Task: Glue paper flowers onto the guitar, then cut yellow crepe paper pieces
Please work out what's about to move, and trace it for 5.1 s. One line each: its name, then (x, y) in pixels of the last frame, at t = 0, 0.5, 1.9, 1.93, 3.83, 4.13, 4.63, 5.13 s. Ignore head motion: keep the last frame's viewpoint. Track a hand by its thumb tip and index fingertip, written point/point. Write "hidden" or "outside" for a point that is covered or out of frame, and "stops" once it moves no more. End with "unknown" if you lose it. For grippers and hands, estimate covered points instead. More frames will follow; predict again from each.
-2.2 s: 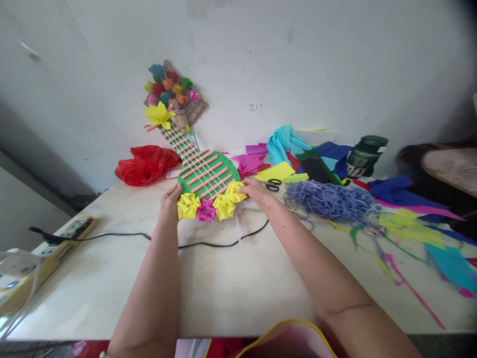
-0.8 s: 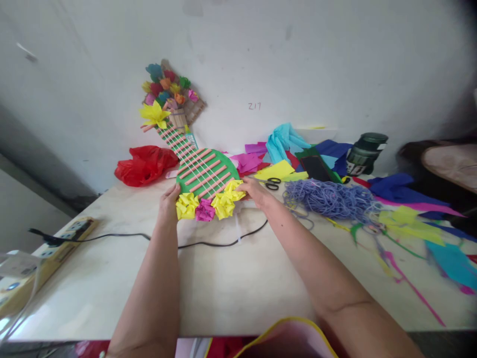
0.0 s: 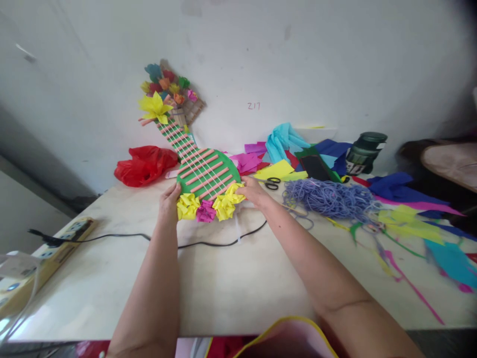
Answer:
green paper guitar with flowers: (204, 172) (204, 172) (229, 165) (229, 164) (226, 163) (225, 163) (224, 162) (219, 161)
left hand: (183, 185)/(185, 180) (182, 186)/(185, 181) (185, 195)/(195, 186) (188, 196)/(196, 186) (200, 196)/(199, 183) (200, 196)/(201, 185) (202, 197)/(200, 185) (200, 195)/(197, 183)
right hand: (237, 192)/(231, 183) (239, 185)/(236, 185) (253, 169)/(251, 172) (253, 168)/(252, 172) (249, 172)/(245, 171) (248, 172)/(245, 172) (246, 172)/(244, 170) (242, 176)/(247, 181)

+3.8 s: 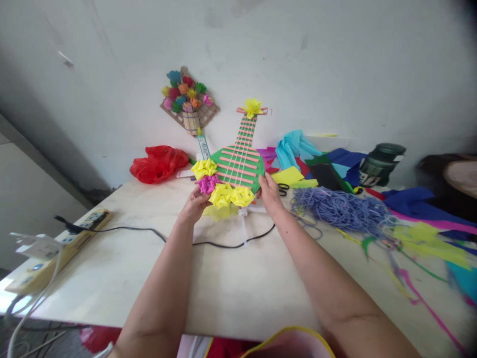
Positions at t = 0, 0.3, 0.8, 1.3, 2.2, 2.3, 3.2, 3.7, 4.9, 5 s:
green paper guitar with flowers: (237, 166) (236, 166) (235, 165) (230, 164) (232, 163) (232, 163) (232, 163) (226, 159) (231, 160) (231, 160)
right hand: (259, 176)/(255, 175) (259, 176)/(255, 176) (256, 176)/(254, 173) (252, 179)/(257, 184) (244, 193)/(246, 189) (245, 193)/(246, 188) (249, 188)/(248, 181) (245, 187)/(246, 190) (242, 192)/(243, 188) (243, 193)/(243, 187)

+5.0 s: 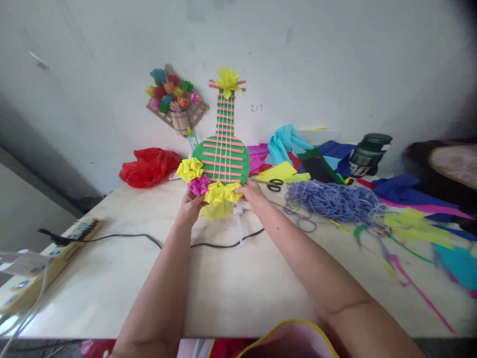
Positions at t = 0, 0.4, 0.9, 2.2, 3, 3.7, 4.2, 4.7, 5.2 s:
green paper guitar with flowers: (222, 159) (222, 159) (220, 160) (220, 159) (219, 159) (204, 159) (167, 157) (166, 165) (179, 160)
yellow crepe paper flower: (233, 192) (232, 192) (231, 191) (231, 193) (230, 192) (209, 179) (194, 176) (192, 171) (201, 168)
left hand: (206, 195)/(201, 182) (205, 195)/(201, 183) (204, 194)/(200, 183) (203, 195)/(199, 182) (203, 195)/(199, 183) (189, 191)/(190, 183) (174, 194)/(165, 186) (178, 188)/(167, 183) (189, 181)/(178, 176)
right hand: (235, 191)/(236, 186) (235, 192)/(235, 184) (235, 192)/(235, 182) (233, 193)/(234, 181) (233, 192)/(237, 174) (243, 177)/(244, 171) (246, 176)/(247, 170) (249, 175)/(252, 168) (249, 175)/(253, 168)

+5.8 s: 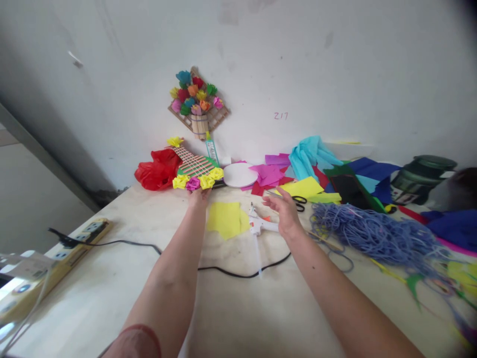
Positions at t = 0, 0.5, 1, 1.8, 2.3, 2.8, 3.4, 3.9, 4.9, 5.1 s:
white hot glue gun: (261, 225) (261, 225) (261, 225) (261, 222) (230, 205) (168, 220) (178, 228) (162, 224) stops
left hand: (205, 186)/(194, 180) (202, 193)/(197, 188) (204, 208)/(199, 207) (219, 220)/(210, 223) (176, 219)/(173, 219) (101, 234)/(95, 235) (155, 214)/(150, 213) (208, 211)/(205, 209) (213, 214)/(211, 212) (213, 212)/(212, 211)
right hand: (271, 196)/(275, 187) (267, 199)/(270, 190) (269, 208)/(263, 199) (277, 228)/(273, 225) (241, 218)/(241, 211) (174, 230)/(180, 222) (177, 226)/(182, 220) (242, 212)/(253, 210) (245, 227)/(239, 217) (244, 230)/(239, 230)

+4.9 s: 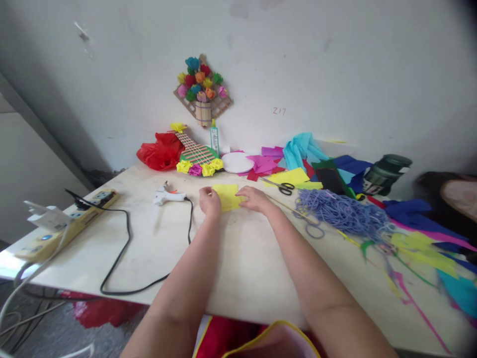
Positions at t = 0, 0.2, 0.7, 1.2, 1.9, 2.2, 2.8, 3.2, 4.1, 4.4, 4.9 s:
yellow crepe paper squares: (227, 197) (227, 196) (227, 194) (233, 186) (225, 180) (222, 180) (221, 180) (222, 180) (219, 177) (226, 178) (247, 189)
left hand: (213, 191)/(211, 190) (213, 190)/(212, 188) (211, 187)/(210, 187) (214, 184)/(212, 186) (222, 187)/(220, 179) (220, 187)/(217, 179) (220, 187)/(216, 179) (221, 187)/(218, 178) (218, 185)/(216, 177) (223, 185)/(221, 177) (241, 192)/(242, 187)
right hand: (241, 203)/(236, 196) (240, 205)/(235, 206) (240, 201)/(237, 198) (246, 190)/(243, 191) (248, 193)/(245, 191) (241, 205)/(239, 207) (249, 199)/(245, 200) (248, 209)/(246, 212) (238, 203)/(239, 194) (258, 198)/(261, 192) (275, 185)/(268, 187)

